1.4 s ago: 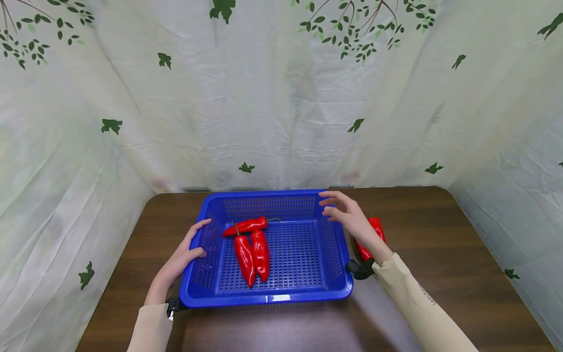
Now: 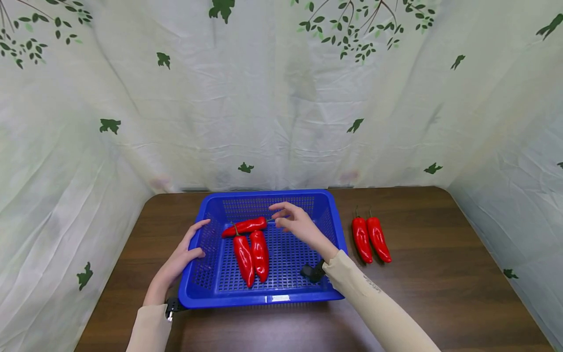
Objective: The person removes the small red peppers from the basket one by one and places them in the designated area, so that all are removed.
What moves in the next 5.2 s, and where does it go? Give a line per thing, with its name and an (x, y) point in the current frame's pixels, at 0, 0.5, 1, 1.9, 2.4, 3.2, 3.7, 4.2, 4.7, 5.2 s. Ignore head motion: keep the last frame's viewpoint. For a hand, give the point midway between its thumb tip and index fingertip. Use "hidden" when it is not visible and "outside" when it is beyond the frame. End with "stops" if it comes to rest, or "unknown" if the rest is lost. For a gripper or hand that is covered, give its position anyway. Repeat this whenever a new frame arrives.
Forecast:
red pepper: (260, 255) (260, 255) (260, 255) (260, 255) (260, 256) (264, 257) (266, 254) (267, 250) (270, 244) (272, 242)
right hand: (265, 214) (259, 219) (253, 223) (247, 239) (246, 242) (249, 246) (249, 241) (249, 235) (251, 230) (256, 226)

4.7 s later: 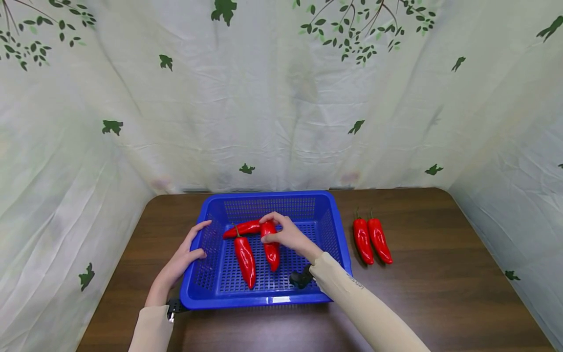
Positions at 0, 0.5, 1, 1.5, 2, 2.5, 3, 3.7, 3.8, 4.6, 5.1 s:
red pepper: (271, 245) (274, 243) (280, 238) (290, 234) (298, 234) (307, 231) (318, 228) (331, 226) (333, 226) (346, 226) (355, 227)
right hand: (253, 231) (257, 227) (265, 221) (275, 216) (283, 214) (295, 212) (305, 208) (320, 206) (322, 206) (336, 207) (345, 208)

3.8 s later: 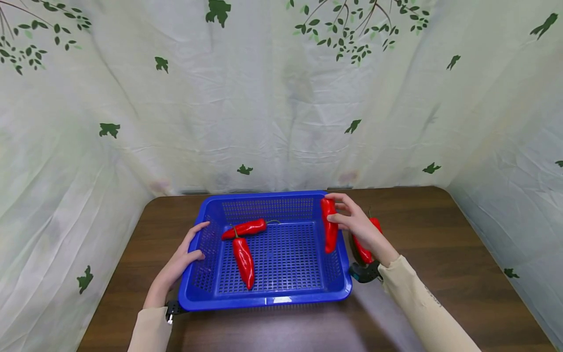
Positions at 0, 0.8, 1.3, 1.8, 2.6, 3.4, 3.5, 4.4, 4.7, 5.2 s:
red pepper: (331, 226) (344, 225) (353, 226) (359, 226) (377, 227) (388, 231) (389, 232) (392, 235) stops
right hand: (319, 206) (333, 206) (343, 207) (350, 206) (367, 207) (377, 212) (378, 213) (381, 218) stops

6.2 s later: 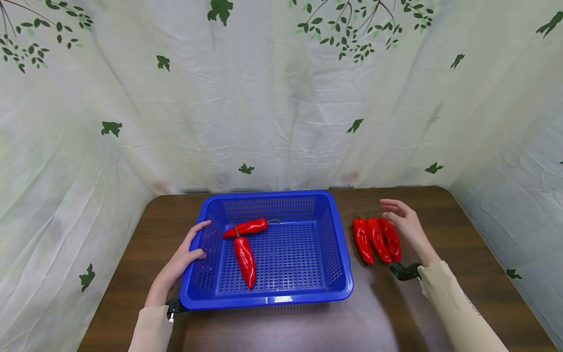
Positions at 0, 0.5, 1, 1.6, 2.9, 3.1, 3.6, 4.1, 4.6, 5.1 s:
right hand: (376, 206) (357, 203) (344, 204) (322, 203) (275, 212) (272, 214) (257, 220) (248, 226) (242, 237) (237, 243)

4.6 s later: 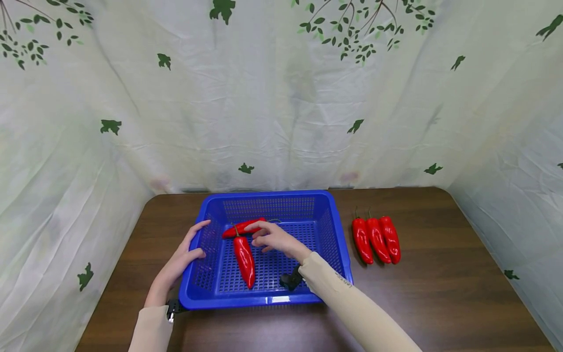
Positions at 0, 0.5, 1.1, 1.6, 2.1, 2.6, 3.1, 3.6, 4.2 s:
red pepper: (245, 261) (245, 261) (245, 261) (245, 262) (246, 262) (242, 261) (251, 253) (260, 244) (268, 238)
right hand: (241, 237) (237, 243) (232, 246) (229, 249) (232, 248) (232, 244) (239, 235) (248, 227) (258, 220)

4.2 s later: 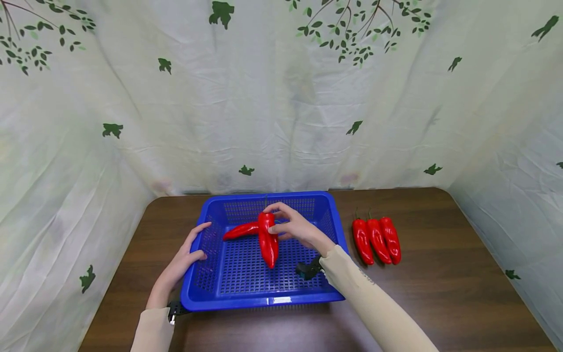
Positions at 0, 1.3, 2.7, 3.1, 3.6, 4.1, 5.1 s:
red pepper: (268, 240) (299, 230) (345, 224) (358, 227) (370, 231) (381, 235) (403, 235)
right hand: (259, 221) (290, 210) (338, 205) (351, 208) (364, 212) (373, 214) (396, 215)

